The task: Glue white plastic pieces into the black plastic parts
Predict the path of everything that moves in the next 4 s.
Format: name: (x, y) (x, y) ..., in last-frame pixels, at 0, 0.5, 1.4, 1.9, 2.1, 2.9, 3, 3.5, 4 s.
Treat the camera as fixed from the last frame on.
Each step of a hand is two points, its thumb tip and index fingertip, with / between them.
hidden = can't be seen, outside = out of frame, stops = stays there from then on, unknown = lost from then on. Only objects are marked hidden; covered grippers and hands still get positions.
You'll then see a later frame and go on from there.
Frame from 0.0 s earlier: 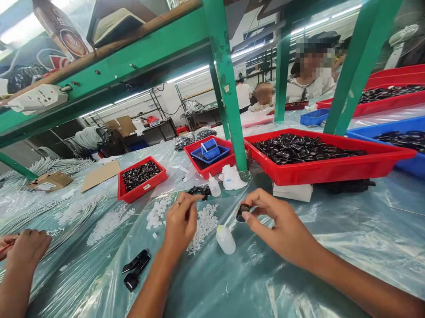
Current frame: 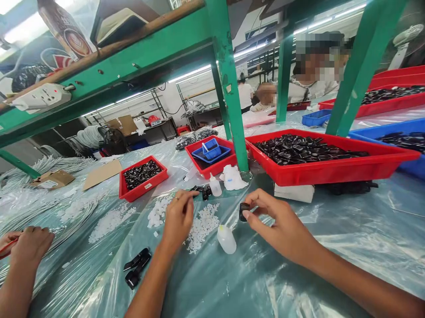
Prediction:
glossy black plastic shell: (244, 212) (241, 216) (204, 214) (191, 198) (184, 194) (180, 195) stops
translucent glue bottle with needle nozzle: (215, 186) (215, 186) (215, 186) (213, 187) (209, 191) (202, 184) (198, 183) (192, 189) (194, 189)
left hand: (189, 200)/(199, 195) (178, 199)/(180, 194) (210, 216)/(211, 211) (193, 198)/(193, 196) (185, 194)/(187, 195) (186, 196)/(186, 194) (186, 196)/(186, 195) (183, 196)/(183, 193) (183, 197)/(183, 193)
right hand: (245, 212)/(246, 213) (240, 217)/(236, 219) (238, 217)/(234, 213) (209, 190)/(210, 187) (206, 202)/(197, 185) (197, 192)/(191, 175) (194, 192)/(189, 174) (189, 198)/(180, 182) (190, 198)/(181, 184)

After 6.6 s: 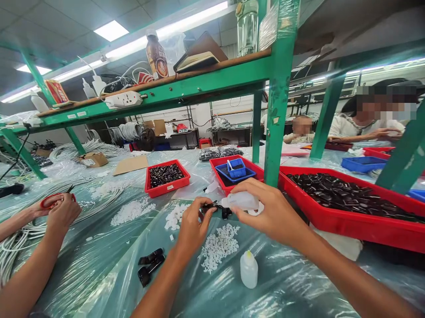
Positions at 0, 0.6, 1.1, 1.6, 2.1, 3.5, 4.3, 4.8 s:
glossy black plastic shell: (208, 207) (208, 207) (206, 205) (183, 194) (166, 193) (195, 206) (197, 211) (194, 217)
flat white plastic insert: hidden hidden hidden hidden (182, 218) (200, 199) hidden hidden
left hand: (212, 206)/(212, 204) (212, 207)/(212, 204) (210, 205)/(208, 203) (189, 195)/(187, 194) (170, 194)/(167, 190) (198, 206)/(198, 201) (205, 205)/(199, 212) (202, 211)/(196, 218)
right hand: (236, 205)/(231, 196) (239, 200)/(236, 191) (240, 195)/(236, 193) (240, 210)/(244, 193) (185, 221)/(184, 220) (203, 197)/(204, 204) (222, 222)/(227, 225) (224, 225)/(227, 225)

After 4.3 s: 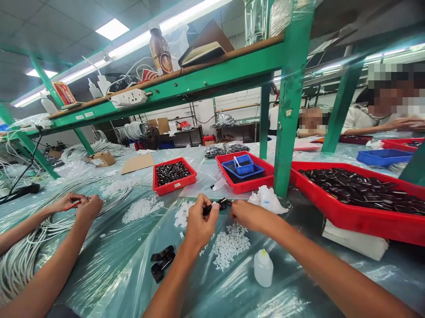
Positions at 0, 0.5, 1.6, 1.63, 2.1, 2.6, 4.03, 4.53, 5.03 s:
glossy black plastic shell: (208, 209) (205, 215) (214, 208) (214, 208) (215, 212) hidden (232, 222) hidden hidden
right hand: (232, 219)/(237, 223) (234, 223)/(238, 223) (220, 210)/(222, 212) (220, 210)/(222, 212) (220, 213)/(222, 213) (219, 215)/(223, 207) (249, 232)/(238, 225) unknown

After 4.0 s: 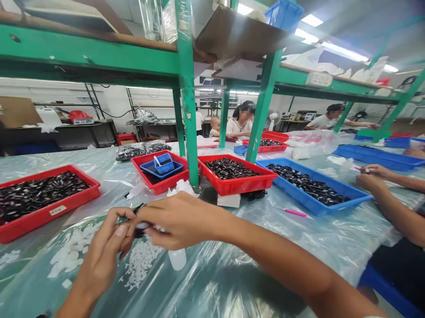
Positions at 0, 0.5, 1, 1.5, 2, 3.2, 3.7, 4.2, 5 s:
glossy black plastic shell: (138, 226) (329, 168) (327, 158) hidden hidden hidden hidden hidden hidden
left hand: (126, 218)/(131, 222) (140, 218)/(132, 234) (142, 220)/(136, 232) (140, 219)/(135, 231) (120, 212)/(119, 227) (89, 237)/(87, 241) (85, 234)/(90, 238) (64, 234)/(64, 239) outside
right hand: (154, 228)/(143, 227) (329, 174)/(330, 170) (328, 155)/(328, 155) (315, 159)/(321, 161) (212, 199)/(205, 199) (192, 239)/(186, 241) (191, 247)/(182, 244) (188, 253)/(179, 243) (188, 238)/(183, 235)

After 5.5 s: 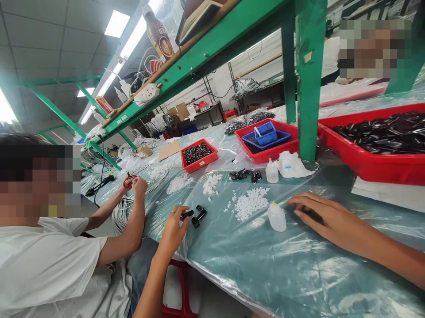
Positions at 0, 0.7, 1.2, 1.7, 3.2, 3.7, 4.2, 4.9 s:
translucent glue bottle with needle nozzle: (272, 172) (272, 172) (272, 172) (272, 172) (272, 172) (270, 173) (267, 166) (263, 164)
glossy black plastic shell: (187, 214) (213, 235) (227, 246) (238, 269) (248, 168) (245, 172) stops
left hand: (186, 216)/(191, 209) (216, 237)/(222, 231) (222, 241)/(224, 246) (233, 276)/(234, 261) (249, 169)/(250, 160) (251, 172)/(252, 167) (242, 171)/(246, 166) (247, 173)/(251, 168)
right hand: (295, 210)/(286, 206) (296, 210)/(288, 206) (297, 211)/(289, 206) (297, 211)/(289, 207) (302, 208)/(292, 206) (272, 179)/(275, 170) (266, 172)/(260, 163) (265, 169)/(260, 157)

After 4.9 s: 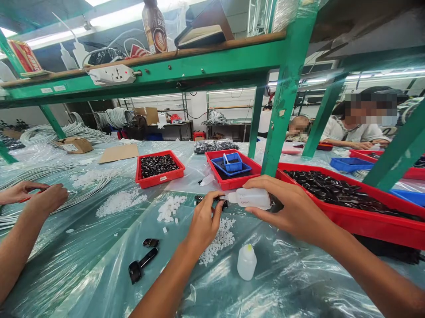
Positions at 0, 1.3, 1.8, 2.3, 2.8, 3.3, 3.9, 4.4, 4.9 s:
right hand: (248, 204)/(244, 189) (252, 207)/(241, 196) (252, 208)/(241, 197) (251, 209)/(242, 197) (252, 208)/(242, 196) (253, 208)/(244, 197) stops

